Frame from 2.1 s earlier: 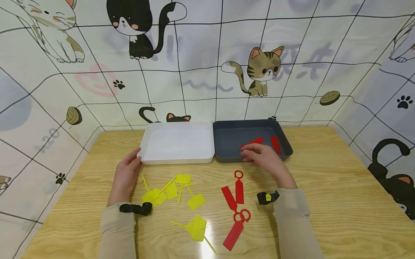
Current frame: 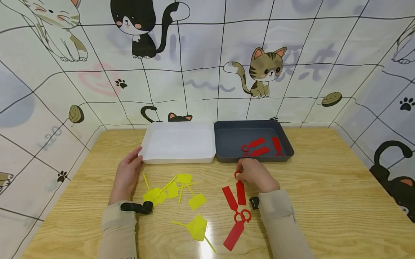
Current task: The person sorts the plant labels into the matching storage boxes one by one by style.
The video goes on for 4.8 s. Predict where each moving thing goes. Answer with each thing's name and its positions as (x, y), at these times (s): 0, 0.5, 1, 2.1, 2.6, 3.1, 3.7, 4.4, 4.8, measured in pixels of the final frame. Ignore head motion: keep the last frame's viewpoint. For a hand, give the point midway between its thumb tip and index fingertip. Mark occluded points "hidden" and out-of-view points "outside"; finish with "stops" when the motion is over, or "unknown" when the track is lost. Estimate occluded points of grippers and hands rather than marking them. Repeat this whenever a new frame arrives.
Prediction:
red ring-top plant label: (241, 189) (238, 191) (238, 191) (244, 181) (241, 160) (244, 141) (243, 144) (239, 145) (235, 145)
right hand: (240, 175) (240, 177) (241, 175) (246, 163) (255, 145) (263, 137) (256, 142) (248, 147) (244, 151)

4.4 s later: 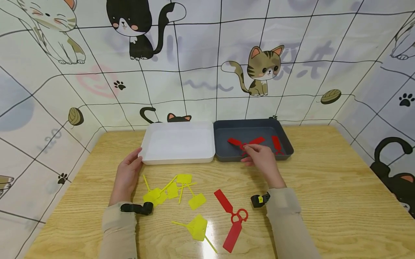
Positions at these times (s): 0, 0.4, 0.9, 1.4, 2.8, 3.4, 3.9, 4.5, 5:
red ring-top plant label: (238, 144) (234, 144) (233, 143) (230, 143) stops
red ring-top plant label: (234, 233) (234, 233) (234, 233) (234, 233) (234, 233) (234, 233) (234, 233) (232, 227) (229, 216)
right hand: (247, 146) (243, 150) (243, 152) (242, 153) (235, 157) (239, 196) (243, 215) (246, 214) (245, 207)

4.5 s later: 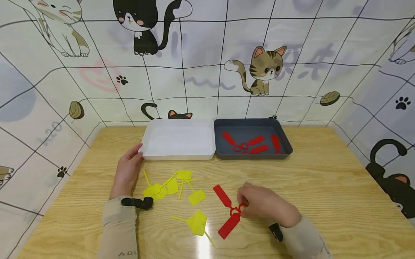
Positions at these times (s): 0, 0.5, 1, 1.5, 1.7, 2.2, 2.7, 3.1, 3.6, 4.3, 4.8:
red ring-top plant label: (231, 224) (229, 213) (225, 199) (225, 196) (225, 194) (231, 172) (243, 151) (248, 137) (247, 132) (242, 134) (246, 138)
right hand: (246, 211) (245, 203) (242, 203) (241, 198) (241, 195) (247, 178) (258, 158) (259, 144) (257, 138) (256, 139) (253, 140)

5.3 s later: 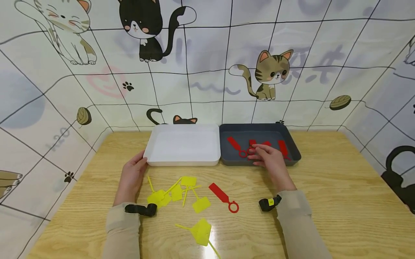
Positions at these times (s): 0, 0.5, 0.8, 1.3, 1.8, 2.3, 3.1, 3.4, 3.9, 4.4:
right hand: (257, 146) (253, 151) (251, 152) (250, 152) (245, 154) (232, 180) (235, 208) (238, 207) (236, 204) (236, 199)

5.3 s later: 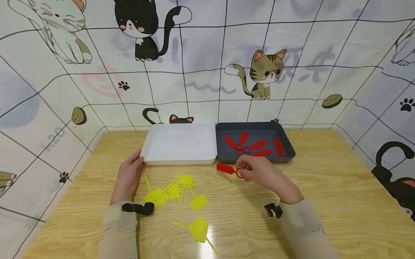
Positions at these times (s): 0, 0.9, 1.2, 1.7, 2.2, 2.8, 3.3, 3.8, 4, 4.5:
red ring-top plant label: (229, 170) (257, 136) (270, 137) (277, 145) (273, 146) (271, 144) stops
right hand: (241, 172) (272, 144) (283, 142) (287, 147) (282, 149) (279, 151) (278, 151) (279, 150) (284, 147) (303, 143)

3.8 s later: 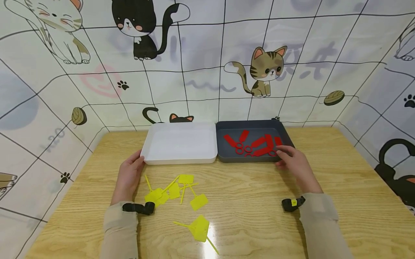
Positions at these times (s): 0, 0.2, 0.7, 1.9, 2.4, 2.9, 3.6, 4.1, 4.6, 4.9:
right hand: (280, 149) (285, 146) (304, 141) (297, 147) stops

